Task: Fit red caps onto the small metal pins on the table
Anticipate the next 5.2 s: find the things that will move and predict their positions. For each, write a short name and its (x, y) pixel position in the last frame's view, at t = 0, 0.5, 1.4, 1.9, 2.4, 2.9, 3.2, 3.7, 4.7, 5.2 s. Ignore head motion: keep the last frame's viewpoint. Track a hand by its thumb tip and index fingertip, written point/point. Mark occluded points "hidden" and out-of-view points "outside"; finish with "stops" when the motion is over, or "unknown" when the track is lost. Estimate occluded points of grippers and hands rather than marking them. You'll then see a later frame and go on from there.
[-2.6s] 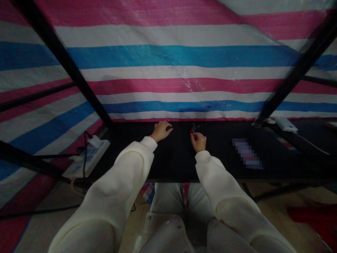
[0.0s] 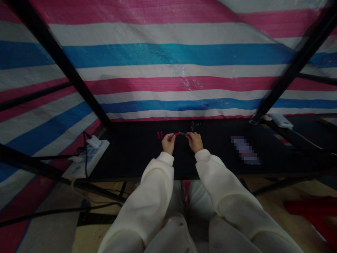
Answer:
red cap: (176, 134) (176, 134) (185, 132) (174, 128) (165, 134) stops
black cap: hidden hidden hidden hidden hidden hidden hidden hidden (186, 129) (176, 137)
left hand: (175, 136)/(174, 135) (174, 135)/(173, 134) (182, 132)/(182, 131) (175, 128)/(175, 127) (166, 132)/(166, 131) (166, 132)/(166, 132) (166, 132)/(166, 131) (181, 134)/(183, 132) (187, 130)/(187, 129) (179, 136)/(178, 135)
right hand: (188, 136)/(186, 135) (188, 137)/(186, 135) (190, 135)/(187, 131) (190, 135)/(189, 131) (191, 136)/(189, 132) (192, 135)/(189, 132) (192, 135)/(190, 132) (196, 134)/(195, 131) (190, 136)/(191, 131) (187, 134)/(190, 130)

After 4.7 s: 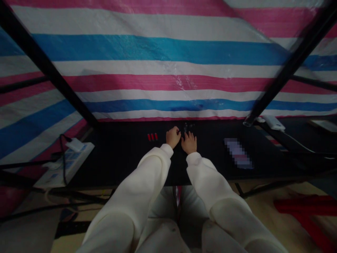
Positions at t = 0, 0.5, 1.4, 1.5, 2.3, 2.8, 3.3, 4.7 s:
black cap: (179, 131) (167, 141) (165, 142) (165, 143) (164, 142) (170, 142) (169, 144) (169, 139)
left hand: (180, 132)/(180, 131) (171, 139)/(169, 138) (171, 140)/(169, 139) (170, 140)/(168, 139) (166, 138)/(164, 137) (174, 143)/(172, 134) (176, 145)/(173, 133) (170, 141)/(171, 136)
right hand: (183, 138)/(184, 133) (180, 137)/(183, 132) (183, 139)/(181, 138) (183, 139)/(182, 137) (181, 141)/(178, 139) (181, 141)/(179, 136) (181, 140)/(180, 137) (172, 140)/(172, 139)

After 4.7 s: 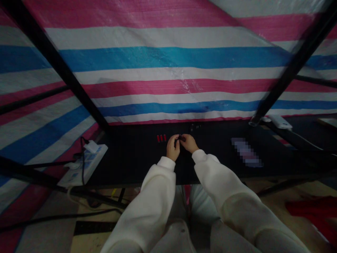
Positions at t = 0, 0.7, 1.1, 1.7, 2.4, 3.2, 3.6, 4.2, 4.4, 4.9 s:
black cap: (180, 138) (168, 138) stops
black cap: hidden hidden hidden (192, 129) (177, 138) (177, 140) (178, 140) (182, 140) (182, 140) (182, 135)
left hand: (179, 141)/(179, 136) (164, 138)/(163, 139) (166, 138)/(166, 139) (180, 142)/(181, 146) (178, 140)/(179, 133) (178, 141)/(176, 139) (180, 141)/(178, 139) (183, 143)/(184, 136) (183, 144)/(184, 136) (177, 140)/(175, 133)
right hand: (180, 140)/(180, 139) (170, 142)/(170, 140) (171, 142)/(172, 140) (190, 132)/(193, 130) (182, 137)/(182, 137) (189, 140)/(189, 139) (189, 141)/(188, 138) (188, 141)/(186, 137) (188, 141)/(186, 138) (182, 139)/(183, 137)

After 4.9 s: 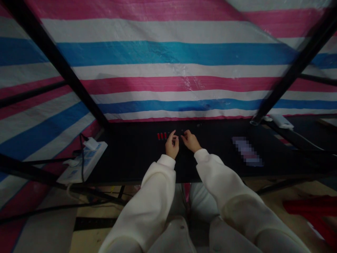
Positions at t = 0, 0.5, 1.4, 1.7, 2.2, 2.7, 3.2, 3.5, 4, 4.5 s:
black cap: (183, 133) (174, 135) (174, 135) (174, 135) (174, 135) (175, 136) (176, 136) (183, 139) stops
left hand: (178, 139)/(176, 131) (167, 137)/(165, 135) (181, 140)/(181, 143) (181, 140)/(182, 143) (182, 141)/(182, 143) (180, 139)/(178, 134) (177, 137)/(178, 133) (182, 139)/(181, 137) (184, 141)/(183, 139) (182, 139)/(182, 142)
right hand: (182, 137)/(183, 135) (175, 138)/(175, 137) (190, 140)/(189, 142) (188, 142)/(188, 143) (188, 142)/(187, 143) (188, 142)/(187, 143) (187, 142)/(187, 143) (189, 138)/(188, 142) stops

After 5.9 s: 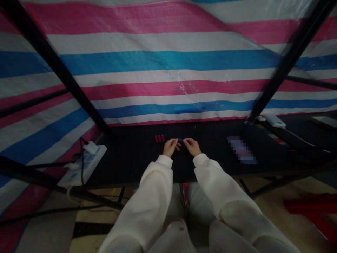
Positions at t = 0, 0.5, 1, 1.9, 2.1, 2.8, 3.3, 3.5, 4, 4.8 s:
black cap: (166, 137) (166, 137) (166, 137) (166, 137) (166, 137) (168, 139) (169, 140) (169, 140) (177, 141) (178, 141)
black cap: (177, 142) (178, 143) (178, 142) (188, 130) (188, 131) hidden hidden hidden hidden hidden
left hand: (178, 140)/(178, 141) (178, 139)/(179, 141) (176, 139)/(177, 140) (180, 141)/(181, 143) (180, 141)/(181, 143) (175, 139)/(170, 132) (173, 139)/(167, 131) (173, 140)/(168, 133) (177, 139)/(177, 145) (179, 141)/(178, 140)
right hand: (185, 140)/(184, 141) (181, 145)/(181, 144) (180, 143)/(181, 142) (187, 131)/(188, 130) (188, 131)/(188, 130) (190, 136)/(191, 134) (180, 143)/(179, 145) (180, 143)/(180, 145) (185, 138)/(183, 143) (184, 140)/(183, 144)

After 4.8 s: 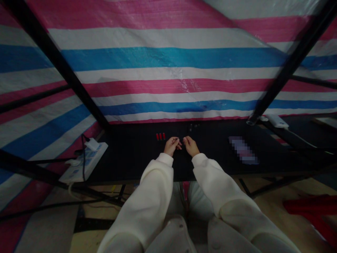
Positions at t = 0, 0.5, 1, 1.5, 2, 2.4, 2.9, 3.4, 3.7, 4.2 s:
black cap: (179, 140) (178, 140) (179, 139) (180, 139) (179, 139) (178, 139) (175, 140) (179, 140) (180, 140) (188, 132)
right hand: (185, 138)/(184, 142) (185, 139)/(183, 143) (186, 138)/(185, 135) (185, 138)/(185, 142) (185, 139)/(184, 142) (185, 139)/(184, 141) (189, 137)/(188, 135) (183, 141)/(182, 140) (181, 143)/(180, 142) (188, 135)/(190, 135)

